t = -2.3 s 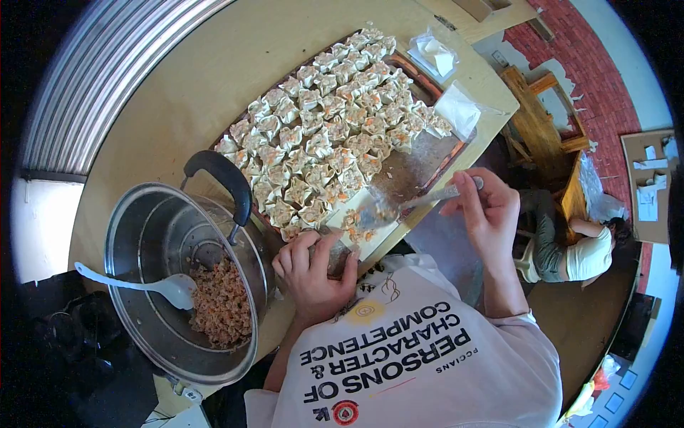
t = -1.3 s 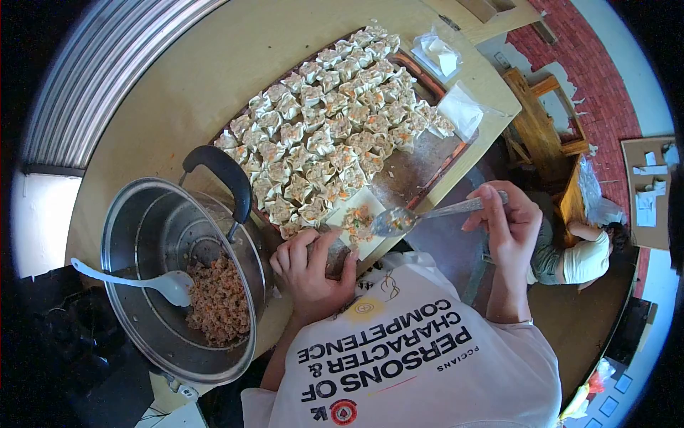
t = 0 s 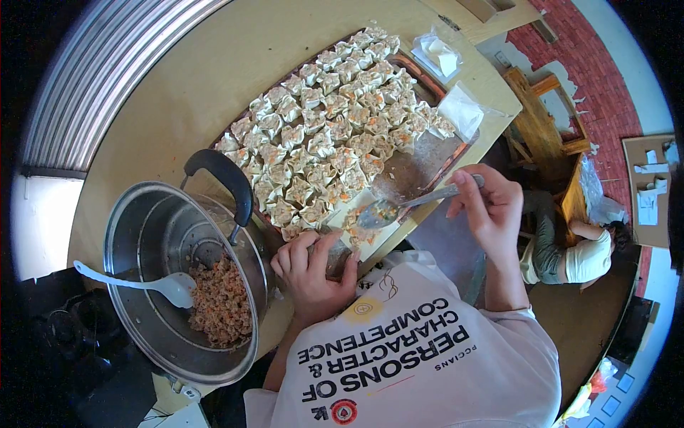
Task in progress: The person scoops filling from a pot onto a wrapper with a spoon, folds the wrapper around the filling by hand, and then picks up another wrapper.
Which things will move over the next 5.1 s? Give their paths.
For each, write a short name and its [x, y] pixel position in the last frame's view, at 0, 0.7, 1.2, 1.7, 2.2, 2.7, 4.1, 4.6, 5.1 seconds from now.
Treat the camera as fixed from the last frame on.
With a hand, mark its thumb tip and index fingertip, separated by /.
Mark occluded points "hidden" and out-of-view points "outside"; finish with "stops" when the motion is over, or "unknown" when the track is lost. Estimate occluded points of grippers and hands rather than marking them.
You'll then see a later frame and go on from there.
metal spoon: [413, 202] [408, 222] [422, 194] [420, 205] [234, 343] [243, 347] stops
left hand: [352, 255]/[337, 233] [352, 258]/[331, 237] [353, 259]/[332, 238] [352, 258]/[333, 238] [352, 259]/[339, 242] [351, 260]/[336, 246] [363, 265]/[355, 253] stops
right hand: [454, 176]/[446, 184] [447, 201]/[442, 205] [474, 167]/[463, 171] [466, 177]/[457, 183] [258, 383]/[230, 375] [303, 365]/[278, 349] [405, 226]/[402, 217] [385, 228]/[381, 221] [370, 226]/[369, 215]

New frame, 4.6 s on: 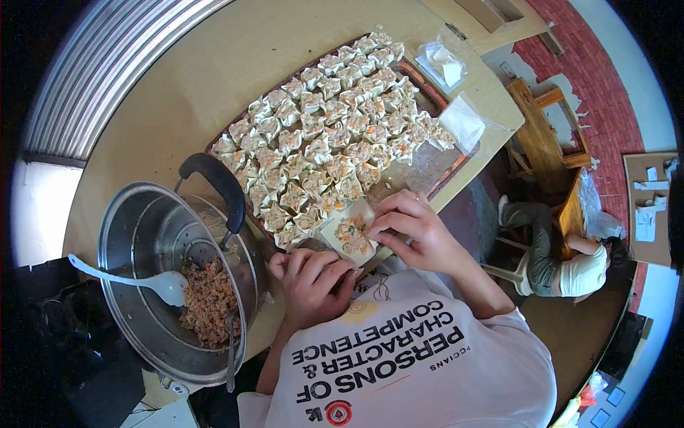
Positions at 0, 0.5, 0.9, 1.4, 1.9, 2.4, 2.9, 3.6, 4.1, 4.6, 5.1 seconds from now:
right hand: [379, 239]/[374, 232] [364, 236]/[363, 224] [374, 252]/[363, 236] [370, 218]/[345, 170] [322, 2]/[307, 5] outside [425, 223]/[414, 211] [445, 74]/[460, 62] [443, 70]/[455, 68] [459, 62]/[460, 62] [456, 60]/[458, 63]

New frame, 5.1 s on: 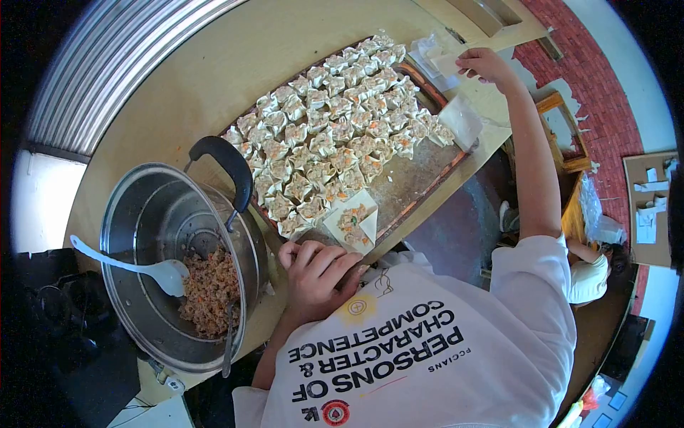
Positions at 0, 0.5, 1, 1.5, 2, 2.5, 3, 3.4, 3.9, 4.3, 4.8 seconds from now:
square dumpling wrapper with filling: [353, 223] [353, 223] [353, 223] [353, 223] [354, 222] [361, 226] [359, 228] [359, 228] [361, 225] [360, 225] [377, 221]
left hand: [360, 270]/[356, 259] [359, 269]/[356, 258] [358, 269]/[356, 258] [356, 268]/[352, 258] [358, 269]/[355, 258] [358, 271]/[351, 257] [355, 268]/[348, 258] [351, 267]/[346, 259] [365, 273]/[364, 239] [365, 273]/[364, 240] [357, 266]/[355, 239]
right hand: [455, 62]/[457, 65] [465, 34]/[478, 30] outside [406, 196]/[400, 188] [389, 211]/[384, 201] [396, 232]/[394, 225] [418, 175]/[395, 151] [414, 162]/[412, 159] [391, 218]/[395, 208] [387, 219]/[392, 209] [406, 227]/[411, 220]

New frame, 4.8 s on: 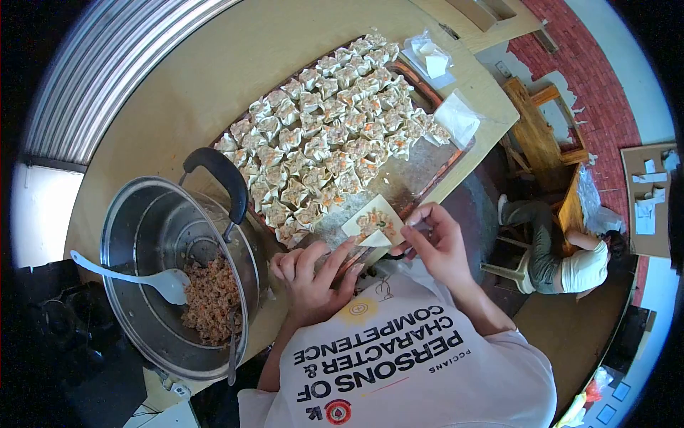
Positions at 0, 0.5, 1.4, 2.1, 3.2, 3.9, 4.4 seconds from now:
square dumpling wrapper with filling: [375, 224] [374, 229] [365, 224] stops
right hand: [404, 228]/[409, 221] [387, 250]/[399, 240] [339, 65]/[341, 58] [410, 199]/[412, 190] [390, 214]/[394, 204] [383, 233]/[379, 223] [393, 240]/[381, 232]

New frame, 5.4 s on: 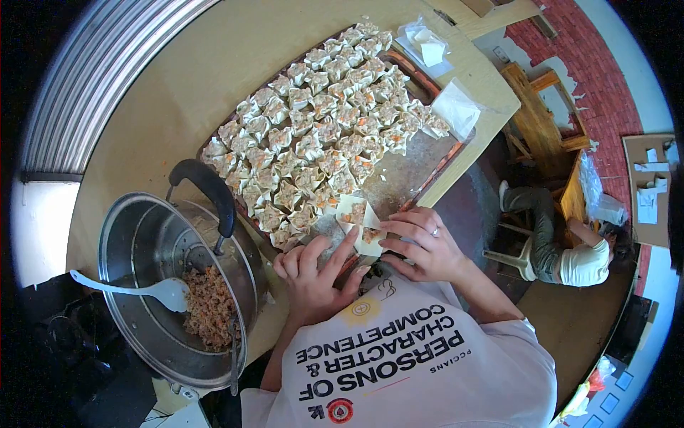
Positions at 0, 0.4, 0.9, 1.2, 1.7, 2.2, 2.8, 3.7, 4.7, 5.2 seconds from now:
left hand: [363, 267]/[356, 235] [359, 269]/[351, 236] [359, 267]/[353, 240] [357, 268]/[350, 241] [358, 268]/[352, 240] [359, 267]/[354, 240] [363, 268]/[358, 237] [363, 272]/[353, 240] [357, 266]/[340, 247] [356, 260]/[332, 236]
right hand: [389, 259]/[383, 246] [381, 257]/[377, 247] [384, 252]/[378, 244] [378, 246]/[377, 240] [372, 237]/[374, 228] [374, 235]/[379, 222] [374, 229]/[374, 220] [392, 210]/[376, 189] [385, 212]/[376, 198] [378, 205]/[364, 190]

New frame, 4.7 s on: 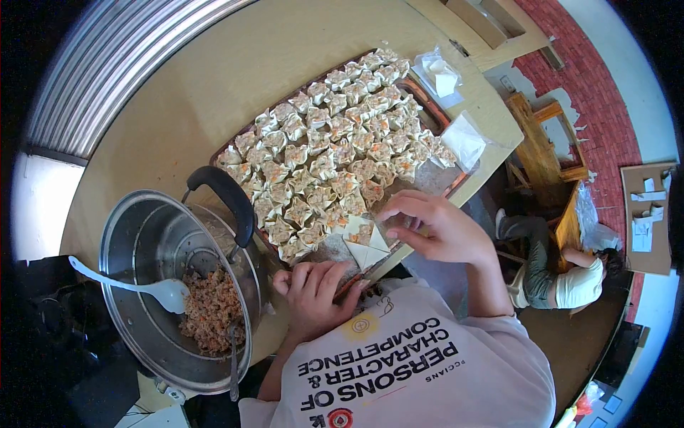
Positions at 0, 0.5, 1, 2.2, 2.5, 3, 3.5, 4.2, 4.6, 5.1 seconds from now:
left hand: [360, 285]/[346, 264] [359, 279]/[339, 254] [345, 275]/[337, 252] [325, 290]/[350, 261] [329, 287]/[356, 261] [333, 285]/[357, 260] [332, 283]/[352, 262] [332, 278]/[345, 256] [335, 280]/[350, 258] [339, 280]/[349, 260]
right hand: [392, 235]/[385, 221] [385, 228]/[374, 213] [385, 243]/[374, 224] [393, 238]/[398, 227] [385, 239]/[393, 231] [372, 255]/[374, 250] [380, 263]/[372, 259] [383, 273]/[366, 262] stops

